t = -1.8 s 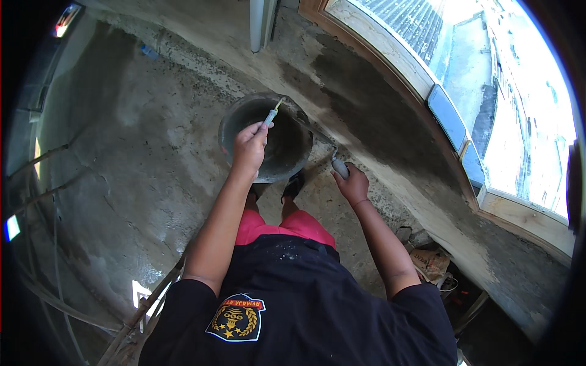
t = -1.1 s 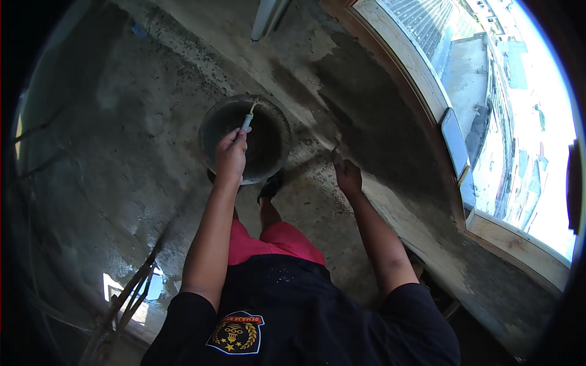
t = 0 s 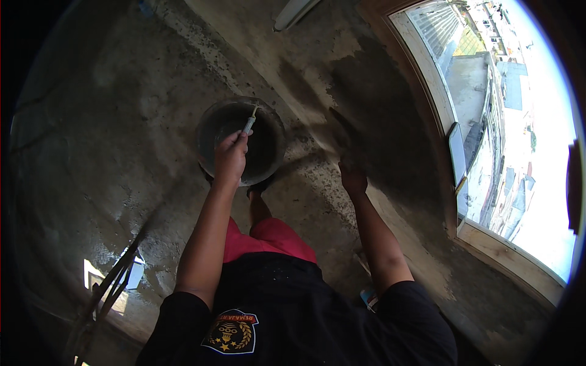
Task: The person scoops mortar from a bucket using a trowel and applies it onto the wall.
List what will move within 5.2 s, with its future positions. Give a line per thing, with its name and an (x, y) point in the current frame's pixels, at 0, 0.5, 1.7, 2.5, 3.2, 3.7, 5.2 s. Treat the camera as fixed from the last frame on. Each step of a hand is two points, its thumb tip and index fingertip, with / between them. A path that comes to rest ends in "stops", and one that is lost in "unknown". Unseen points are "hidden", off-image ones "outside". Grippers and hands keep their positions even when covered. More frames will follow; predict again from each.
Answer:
grey mortar bucket: (250, 143) (252, 146) (247, 144) (239, 152) (230, 138) (207, 149) (211, 122)
metal trowel with grey handle: (346, 134) (354, 126) (351, 123) (352, 134) (333, 141) (275, 133) (264, 166)
left hand: (245, 133)/(253, 132) (247, 136)/(255, 136) (242, 136)/(251, 136) (234, 136)/(242, 135) (246, 91)/(255, 98) (239, 108)/(244, 116) (231, 83)/(242, 91)
right hand: (339, 166)/(345, 162) (347, 150)/(358, 149) (346, 145)/(354, 145) (350, 167)/(361, 162) (353, 187)/(364, 174) (329, 147)/(328, 145) (291, 208)/(302, 193)

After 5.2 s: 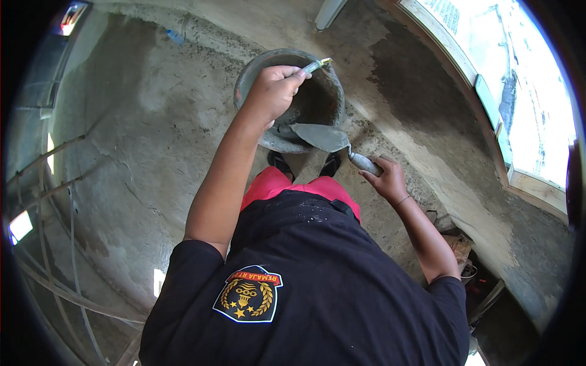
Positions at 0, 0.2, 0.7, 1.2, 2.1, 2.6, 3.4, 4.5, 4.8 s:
grey mortar bucket: (294, 104) (302, 100) (325, 99) (345, 102) (327, 118) (318, 125) (306, 125) (309, 129) (318, 126)
metal trowel with grey handle: (335, 142) (341, 140) (353, 141) (362, 137) (392, 110) (392, 96) (396, 96) (393, 103) (403, 98)
left hand: (303, 73)/(312, 79) (307, 71)/(315, 78) (323, 65)/(329, 69) (335, 71)/(340, 74) (320, 101)/(325, 101) (309, 109)/(316, 108) (299, 111)/(306, 110) (303, 118)/(311, 118) (308, 115)/(315, 114)
right hand: (364, 174)/(370, 159) (369, 172)/(375, 159) (380, 169)/(387, 157) (381, 167)/(388, 158) (399, 133)/(402, 137) (396, 117)/(400, 120) (398, 121)/(403, 120) (398, 125)/(402, 130) (398, 123)/(405, 119)

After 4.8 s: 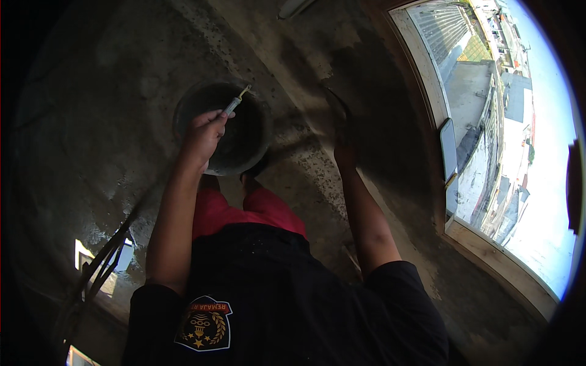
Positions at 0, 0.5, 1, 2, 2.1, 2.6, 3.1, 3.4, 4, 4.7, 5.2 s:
grey mortar bucket: (229, 130) (226, 130) (227, 132) (215, 136) (215, 136) (213, 136) (205, 137) (193, 140) (186, 140) (182, 135) (205, 121)
metal trowel with grey handle: (342, 112) (338, 108) (339, 103) (335, 109) (341, 107) (344, 110) (296, 136) (245, 129) (208, 141) (232, 139) (261, 151)
left hand: (219, 116)/(229, 116) (219, 116)/(229, 120) (219, 118)/(229, 120) (210, 121)/(220, 123) (209, 123)/(219, 125) (207, 122)/(218, 124) (214, 106)/(223, 110) (216, 101)/(223, 109) (209, 104)/(218, 110) (205, 103)/(214, 111) (221, 89)/(229, 99)
right hand: (330, 137)/(339, 133) (328, 137)/(337, 135) (331, 132)/(340, 130) (334, 135)/(342, 136) (335, 137)/(345, 136) (337, 140)/(346, 140) (310, 179)/(319, 171) (286, 146)/(282, 139) (248, 149)/(244, 144) (265, 174)/(269, 155) (289, 191)/(294, 175)

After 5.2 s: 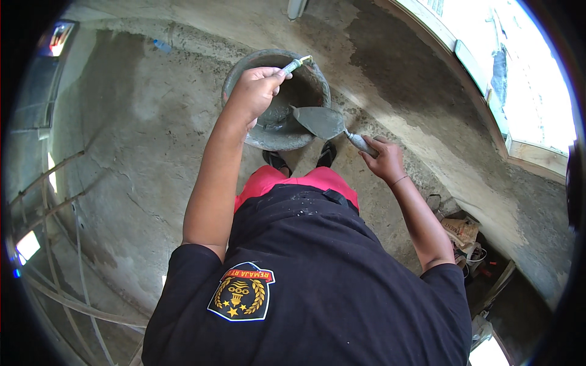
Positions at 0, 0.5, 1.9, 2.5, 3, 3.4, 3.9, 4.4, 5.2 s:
grey mortar bucket: (278, 101) (301, 97) (292, 114) (288, 113) (288, 114) (280, 120) (283, 123) (290, 121) (272, 133)
metal trowel with grey handle: (331, 125) (346, 127) (377, 79) (381, 82) (384, 78) (383, 88) (381, 78) (394, 76) (382, 90)
left hand: (283, 73)/(292, 80) (297, 63)/(304, 68) (283, 93)/(290, 96) (280, 96)/(286, 97) (279, 99)/(287, 99) (273, 103)/(281, 102) (279, 106)/(287, 107) (281, 107)/(289, 110) (266, 117)/(274, 118)
right hand: (365, 154)/(366, 138) (377, 154)/(378, 139) (390, 108)/(396, 106) (389, 104)/(397, 105) (387, 102)/(393, 100) (391, 110)/(393, 107) (386, 102)/(393, 98) (393, 104)/(401, 100) (391, 111)/(401, 111)

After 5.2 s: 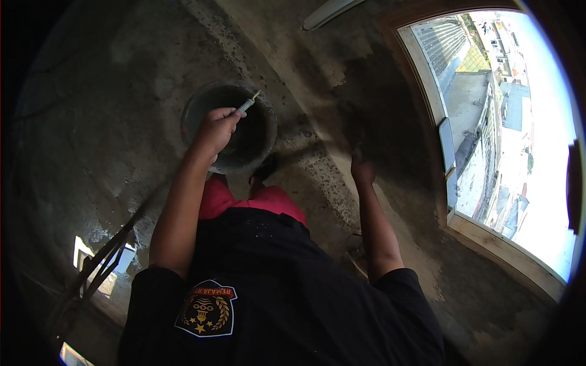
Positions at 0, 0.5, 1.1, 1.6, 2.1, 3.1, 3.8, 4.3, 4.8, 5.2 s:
grey mortar bucket: (237, 131) (242, 128) (243, 123) (247, 122) (242, 125) (249, 122) (233, 129) (234, 117) (237, 117) (231, 116)
metal trowel with grey handle: (353, 130) (354, 135) (348, 138) (354, 137) (355, 125) (360, 121) (360, 142) (270, 125) (239, 121) (225, 133)
left hand: (238, 113)/(245, 117) (245, 112)/(252, 117) (246, 108)/(252, 114) (247, 109)/(253, 115) (243, 113)/(250, 117) (250, 109)/(257, 114) (242, 107)/(247, 113) (260, 86)/(264, 94) stops
right hand: (353, 153)/(362, 155) (352, 156)/(359, 159) (349, 154)/(352, 164) (351, 153)/(356, 159) (348, 143)/(356, 141) (353, 141)/(361, 137) (358, 155)/(361, 157) (312, 150)/(313, 141) (274, 126)/(270, 119) (268, 135)/(262, 131)

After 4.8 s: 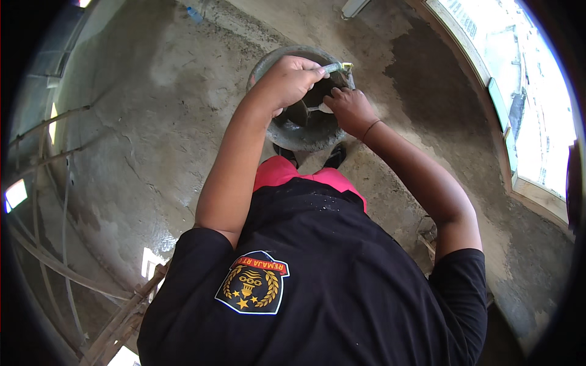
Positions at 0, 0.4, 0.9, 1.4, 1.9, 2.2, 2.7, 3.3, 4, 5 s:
grey mortar bucket: (306, 102) (300, 103) (286, 101) (300, 88) (318, 96) (325, 100) (333, 95) (341, 100) (341, 99) (325, 106)
metal trowel with grey handle: (303, 111) (293, 124) (312, 117) (346, 126) (358, 125) (364, 126) (372, 128) (384, 127) (393, 119) (399, 101)
left hand: (322, 73)/(326, 80) (319, 71)/(325, 76) (304, 77)/(307, 85) (308, 63)/(316, 70) (326, 66)/(331, 72) (333, 70)/(338, 76) (340, 72)/(345, 76) (344, 77)/(349, 82) (344, 74)/(349, 79) (317, 86)/(323, 88)
right hand: (337, 109)/(332, 104) (334, 119)/(328, 115) (352, 140)/(352, 124) (374, 159)/(378, 146) (383, 158)/(388, 146) (388, 160)/(392, 147) (391, 163)/(396, 155) (395, 161)/(400, 157) (403, 151)/(406, 148) (404, 123)/(410, 126)

